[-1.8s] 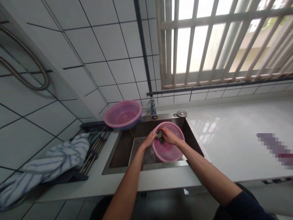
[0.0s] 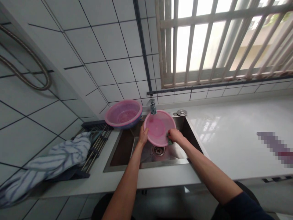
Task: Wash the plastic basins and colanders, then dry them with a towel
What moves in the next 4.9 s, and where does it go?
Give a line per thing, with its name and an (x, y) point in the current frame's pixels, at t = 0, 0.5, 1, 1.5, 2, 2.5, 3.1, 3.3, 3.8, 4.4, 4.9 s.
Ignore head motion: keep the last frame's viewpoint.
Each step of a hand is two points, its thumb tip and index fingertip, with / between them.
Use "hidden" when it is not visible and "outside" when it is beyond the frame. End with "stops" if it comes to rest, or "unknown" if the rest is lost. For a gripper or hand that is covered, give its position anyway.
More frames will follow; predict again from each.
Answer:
small pink plastic basin: (160, 128) (162, 138) (166, 136) (169, 135) (171, 136) (169, 136) (168, 137) (168, 138) (167, 137) (168, 136) (156, 144)
green scouring cloth: (169, 140) (172, 124) (159, 144) (163, 123) (161, 125) (159, 146) (161, 153) (157, 146) (162, 151) (160, 146) (165, 124)
left hand: (148, 128)/(147, 121) (152, 132)/(153, 124) unknown
right hand: (169, 136)/(168, 136) (172, 125)/(172, 124) (159, 145)/(161, 146) (163, 126)/(163, 118) (165, 127)/(161, 122) (158, 141)/(156, 142) (160, 152)/(159, 151) (156, 142)/(155, 141) (156, 147)/(156, 146) (155, 143)/(156, 143) (163, 126)/(163, 127)

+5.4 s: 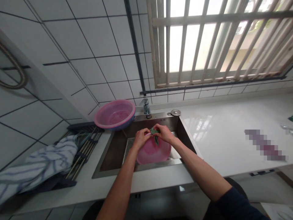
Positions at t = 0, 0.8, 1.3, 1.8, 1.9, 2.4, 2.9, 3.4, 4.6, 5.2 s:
small pink plastic basin: (154, 150) (154, 143) (155, 142) (155, 143) (154, 144) (155, 150) (155, 150) (154, 149) (151, 148) (153, 149)
left hand: (153, 135)/(152, 135) (151, 133)/(152, 131) (152, 133)/(153, 131) (151, 134)/(153, 132) (150, 132)/(152, 131) (150, 131)/(151, 130) (150, 131)/(152, 130) (149, 132)/(152, 131) (146, 131)/(148, 130) (148, 132)/(150, 132)

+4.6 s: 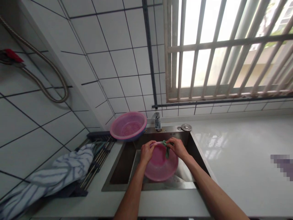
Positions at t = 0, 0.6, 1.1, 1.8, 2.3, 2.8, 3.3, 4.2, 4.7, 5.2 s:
small pink plastic basin: (161, 163) (163, 164) (162, 157) (162, 162) (161, 161) (161, 162) (161, 160) (166, 164) (164, 164) (166, 165)
green scouring cloth: (167, 149) (166, 148) (169, 143) (165, 148) (165, 147) (164, 145) (178, 133) (167, 148) (164, 148) (166, 150)
left hand: (157, 144)/(158, 143) (159, 145)/(161, 145) (153, 141)/(152, 142) (158, 144)/(158, 145) (157, 143)/(158, 144) (155, 142)/(155, 143) (155, 142)/(155, 144) (161, 146)/(162, 146) stops
right hand: (167, 145)/(165, 144) (166, 146)/(165, 146) (171, 142)/(171, 141) (167, 146)/(166, 146) (167, 145)/(165, 145) (170, 143)/(168, 143) (177, 134)/(178, 136) (165, 146)/(165, 145) (165, 146)/(165, 145) (166, 146)/(163, 139)

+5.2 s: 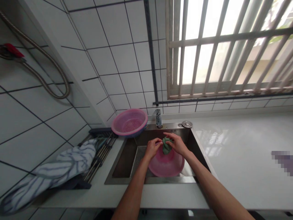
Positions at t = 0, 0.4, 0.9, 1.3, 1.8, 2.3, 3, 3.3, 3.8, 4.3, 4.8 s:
small pink plastic basin: (166, 161) (162, 157) (161, 156) (162, 157) (164, 160) (164, 152) (165, 158) (164, 155) (167, 158) (163, 150) (167, 159)
green scouring cloth: (167, 145) (165, 142) (166, 143) (164, 141) (163, 144) (169, 141) (163, 145) (166, 145) (165, 147) (170, 140) (166, 145)
left hand: (162, 142)/(162, 143) (159, 141)/(160, 141) (159, 140)/(159, 141) (160, 140)/(160, 142) (161, 141)/(162, 142) (156, 138)/(155, 139) (161, 141)/(162, 142) (161, 141)/(161, 141) (162, 142)/(162, 142) (153, 137)/(152, 137) (163, 142)/(163, 143)
right hand: (167, 142)/(163, 135) (168, 142)/(167, 139) (169, 141)/(167, 141) (168, 142)/(167, 141) (166, 142)/(162, 140) (171, 139)/(171, 138) (168, 142)/(164, 142) (169, 142)/(166, 142) (168, 142)/(165, 142) (173, 138)/(172, 137) (167, 144)/(165, 143)

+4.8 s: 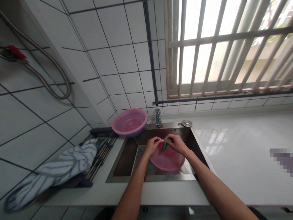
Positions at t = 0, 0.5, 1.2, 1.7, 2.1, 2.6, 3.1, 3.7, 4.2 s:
small pink plastic basin: (167, 157) (165, 153) (164, 154) (165, 153) (167, 153) (166, 156) (166, 152) (162, 143) (164, 154)
green scouring cloth: (166, 144) (167, 143) (168, 144) (167, 144) (169, 142) (164, 144) (166, 143) (172, 137) (162, 150)
left hand: (163, 140)/(163, 142) (160, 139)/(161, 140) (159, 139)/(159, 140) (159, 139)/(159, 140) (159, 140)/(157, 137) (163, 141)/(164, 141) (162, 140)/(162, 140) (150, 134)/(149, 133) (156, 135)/(159, 142)
right hand: (167, 142)/(165, 142) (169, 141)/(166, 140) (169, 141)/(167, 141) (169, 141)/(166, 140) (171, 140)/(168, 140) (167, 142)/(164, 141) (169, 141)/(166, 140) (175, 136)/(173, 135) (163, 147)/(161, 147)

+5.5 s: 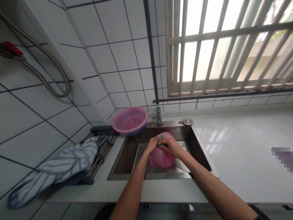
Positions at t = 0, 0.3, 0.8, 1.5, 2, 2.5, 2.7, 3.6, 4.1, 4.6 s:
small pink plastic basin: (163, 151) (163, 151) (163, 147) (162, 143) (161, 143) (161, 145) (161, 144) (162, 142) stops
green scouring cloth: (161, 141) (167, 140) (158, 137) (163, 134) (159, 139) (162, 130) (150, 141) (177, 134) (169, 144) (151, 137)
left hand: (160, 135)/(161, 141) (160, 136)/(161, 141) (153, 132)/(156, 138) (146, 134)/(150, 136) (145, 134)/(150, 137) (150, 132)/(151, 138) unknown
right hand: (160, 146)/(157, 145) (166, 138)/(164, 137) (160, 143)/(156, 142) (168, 135)/(165, 133) (164, 140)/(160, 137) (163, 128)/(162, 128) (150, 142)/(147, 141) (177, 133)/(176, 132) (169, 146)/(168, 146) (151, 140)/(149, 139)

